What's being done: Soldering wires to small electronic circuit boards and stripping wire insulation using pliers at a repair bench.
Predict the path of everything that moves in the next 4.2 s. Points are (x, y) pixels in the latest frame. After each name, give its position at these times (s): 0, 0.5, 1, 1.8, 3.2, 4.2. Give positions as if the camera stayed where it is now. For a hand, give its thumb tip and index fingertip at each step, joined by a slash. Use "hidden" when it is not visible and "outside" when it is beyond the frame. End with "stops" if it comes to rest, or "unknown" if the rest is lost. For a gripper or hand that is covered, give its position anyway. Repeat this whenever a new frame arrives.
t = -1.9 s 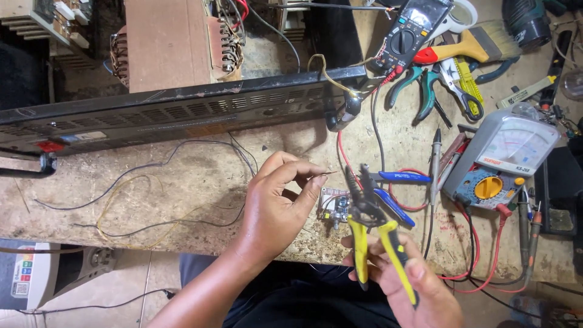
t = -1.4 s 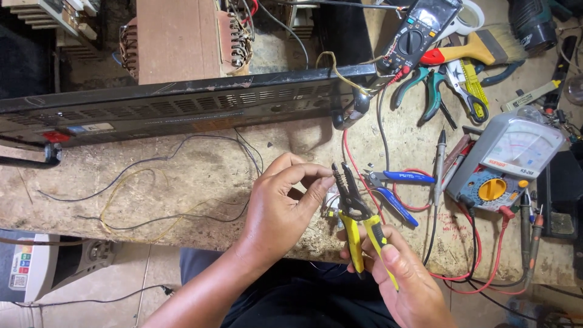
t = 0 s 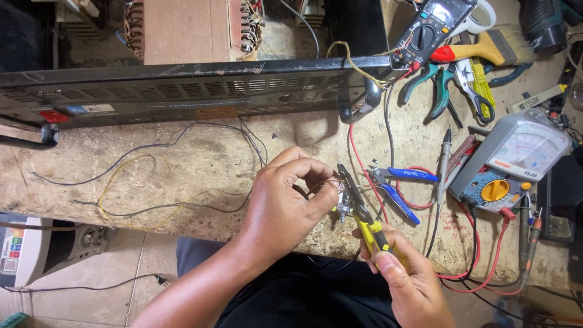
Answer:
yellow-handled wire stripper: (363, 217) (362, 217) (358, 219) (422, 198) (369, 210) (361, 213)
teal circuit board with wires: (319, 185) (313, 185) (318, 184) (320, 165) (256, 212) (254, 210)
left hand: (330, 185)/(333, 182) (330, 183)/(329, 182) (348, 194)/(318, 191) (327, 174)/(324, 160) (328, 167)/(331, 163) (333, 174)/(334, 171)
right hand: (383, 254)/(373, 267) (380, 253)/(367, 255) (379, 254)/(365, 262) (430, 242)/(412, 244) (398, 259)/(375, 266) (384, 258)/(366, 264)

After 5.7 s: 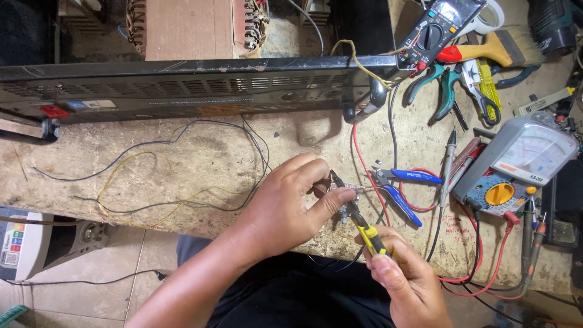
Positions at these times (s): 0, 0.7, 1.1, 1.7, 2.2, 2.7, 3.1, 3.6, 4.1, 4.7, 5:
yellow-handled wire stripper: (361, 222) (404, 161) (399, 158) stops
teal circuit board with wires: (319, 186) (322, 179) (338, 184) (350, 188) (261, 203) (264, 202) (260, 204) stops
left hand: (352, 193)/(318, 195) (337, 197)/(328, 180) (338, 188)/(337, 189) (346, 194)/(347, 193) (340, 194)/(351, 188) (342, 193)/(351, 188) (345, 196)/(353, 185) (335, 190)/(349, 177) (331, 182)/(344, 167) (332, 182)/(346, 171) (334, 183)/(348, 173)
right hand: (380, 257)/(370, 268) (390, 196)/(419, 183) (376, 194)/(379, 189) (369, 191)/(361, 185) (359, 198)/(360, 208) (371, 206)/(363, 193) (364, 193)/(368, 187) (357, 194)/(362, 188) (365, 189)/(371, 178) (372, 190)/(367, 184) (358, 194)/(361, 185)

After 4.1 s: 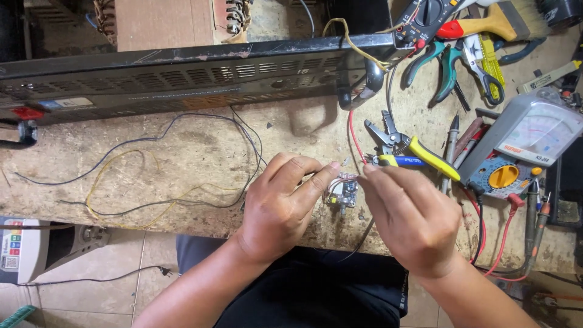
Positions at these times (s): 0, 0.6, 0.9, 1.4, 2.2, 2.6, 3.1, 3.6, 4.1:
teal circuit board with wires: (245, 204) (247, 202) (248, 202) (262, 192) (250, 187) (234, 181) stops
left hand: (324, 175)/(337, 159) (326, 175)/(340, 162) (327, 177)/(342, 165) (279, 177)/(275, 143) (261, 202)/(253, 175) (313, 257)/(308, 249) (348, 257)/(344, 250) (324, 261)/(309, 265) (320, 275)/(320, 260)
right hand: (360, 180)/(366, 169) (368, 181)/(362, 175) (354, 186)/(356, 176) (369, 219)/(378, 199) (413, 197)/(421, 182) (522, 215)/(524, 210) outside outside outside

